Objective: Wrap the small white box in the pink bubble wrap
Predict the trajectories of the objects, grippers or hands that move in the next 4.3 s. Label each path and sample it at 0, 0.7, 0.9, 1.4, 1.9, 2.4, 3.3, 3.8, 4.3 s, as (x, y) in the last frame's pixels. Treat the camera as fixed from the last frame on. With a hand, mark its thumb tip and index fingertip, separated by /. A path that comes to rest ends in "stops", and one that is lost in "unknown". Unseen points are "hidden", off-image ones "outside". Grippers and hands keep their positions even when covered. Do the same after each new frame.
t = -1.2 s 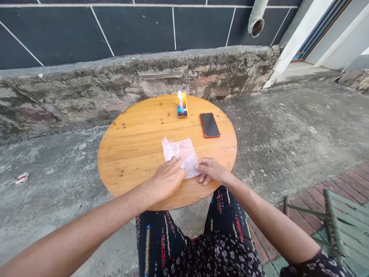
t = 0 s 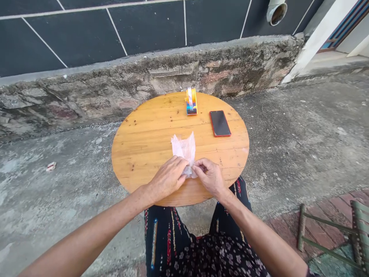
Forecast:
pink bubble wrap: (185, 154) (176, 155) (176, 154) (176, 156) (178, 153) (182, 154) (182, 156) (183, 159) (184, 159)
left hand: (184, 173)/(189, 169) (181, 173)/(188, 153) (181, 173)/(187, 154) (172, 175)/(178, 158) (184, 166)/(182, 167) (182, 169)/(182, 168) (181, 168)/(182, 171) (181, 168)/(183, 164) (182, 167)/(188, 163)
right hand: (194, 167)/(194, 168) (191, 175)/(184, 159) (194, 173)/(183, 161) (187, 174)/(181, 163) (189, 173)/(182, 158) (186, 176)/(181, 159) (190, 151)/(187, 155) (185, 155)/(181, 157) (187, 153)/(181, 155)

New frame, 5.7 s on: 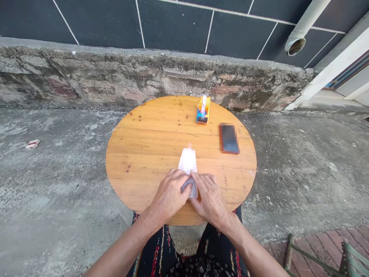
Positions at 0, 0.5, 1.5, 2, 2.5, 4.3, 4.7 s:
left hand: (188, 184)/(194, 184) (188, 187)/(195, 182) (173, 180)/(179, 177) (176, 178)/(181, 173) (174, 180)/(184, 172) (182, 181)/(190, 174) (180, 181)/(188, 175)
right hand: (192, 194)/(190, 172) (196, 196)/(189, 176) (191, 193)/(187, 180) (188, 194)/(187, 181) (187, 189)/(187, 182) (185, 181)/(185, 177) (186, 188)/(184, 175)

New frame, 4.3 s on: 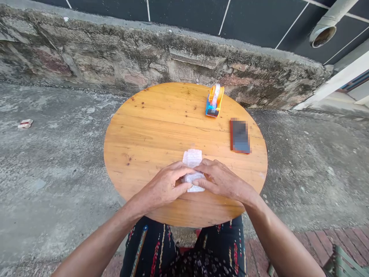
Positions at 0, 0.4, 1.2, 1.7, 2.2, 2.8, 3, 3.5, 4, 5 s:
pink bubble wrap: (193, 170) (194, 170) (194, 165) (194, 162) (195, 174) (197, 174) (197, 174) (197, 175) stops
small white box: hidden hidden (194, 163) (194, 160) (196, 173) (197, 175) stops
left hand: (191, 182)/(200, 175) (188, 182)/(197, 175) (189, 174)/(190, 156) (188, 157)/(191, 159) (190, 169)/(192, 171) (190, 172)/(193, 165) (190, 172)/(192, 165) (191, 173)/(192, 166) (190, 172)/(192, 165) (197, 179)/(198, 173)
right hand: (194, 183)/(193, 177) (193, 189)/(192, 175) (193, 175)/(194, 167) (193, 160)/(194, 155) (199, 174)/(197, 168) (213, 168)/(208, 162) (208, 157)/(204, 157) (201, 164)/(201, 167) (201, 162)/(198, 160) (198, 159)/(197, 163)

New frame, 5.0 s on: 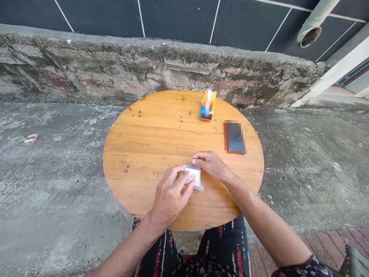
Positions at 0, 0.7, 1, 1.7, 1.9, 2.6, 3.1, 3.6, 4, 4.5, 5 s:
small white box: (194, 177) (194, 176) (193, 176) (191, 179) (190, 180) (192, 176) (196, 169) stops
left hand: (191, 181)/(192, 176) (193, 181)/(191, 176) (193, 181)/(193, 176) (193, 182)/(193, 175) (192, 182)/(192, 176) (184, 189)/(179, 163) (191, 178)/(188, 153) (190, 179)/(187, 155) (189, 179)/(194, 159) (190, 180)/(195, 162) (191, 182)/(187, 155)
right hand: (192, 162)/(192, 165) (193, 165)/(191, 167) (195, 166)/(191, 170) (195, 174)/(188, 175) (199, 179)/(190, 175) (196, 193)/(203, 162) (200, 179)/(201, 156) (198, 179)/(199, 158) (198, 180)/(198, 159) (198, 180)/(198, 159) (197, 183)/(201, 157)

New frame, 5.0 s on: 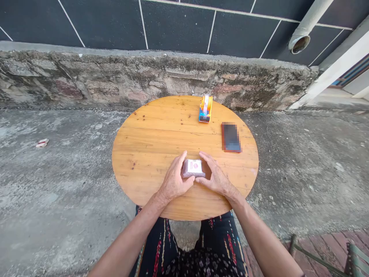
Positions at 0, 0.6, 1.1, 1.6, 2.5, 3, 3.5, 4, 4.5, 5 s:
left hand: (190, 177)/(187, 153) (191, 175)/(189, 155) (191, 177)/(188, 154) (190, 176)/(187, 155) (189, 176)/(188, 155) (188, 176)/(187, 155) (188, 176)/(186, 154) (188, 174)/(185, 152) (188, 174)/(184, 153) (173, 165)/(169, 152)
right hand: (196, 178)/(199, 154) (201, 175)/(202, 176) (205, 176)/(207, 175) (203, 176)/(202, 174) (192, 176)/(194, 152) (192, 177)/(192, 154) (192, 177)/(193, 154) (195, 174)/(196, 153) (195, 173)/(196, 153) (213, 186)/(212, 169)

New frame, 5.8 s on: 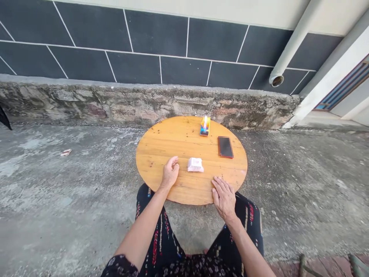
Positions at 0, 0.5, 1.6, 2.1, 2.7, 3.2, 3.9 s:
left hand: (176, 164)/(177, 158) (177, 166)/(180, 161) (185, 149)/(186, 147) (186, 149)/(188, 148) (193, 154)/(194, 153) (194, 156)/(197, 155) (194, 160)/(198, 154)
right hand: (215, 190)/(211, 181) (217, 191)/(212, 185) (216, 175)/(214, 169) (196, 168)/(197, 152) (196, 168)/(198, 150) (200, 171)/(201, 152) (201, 158)/(198, 154)

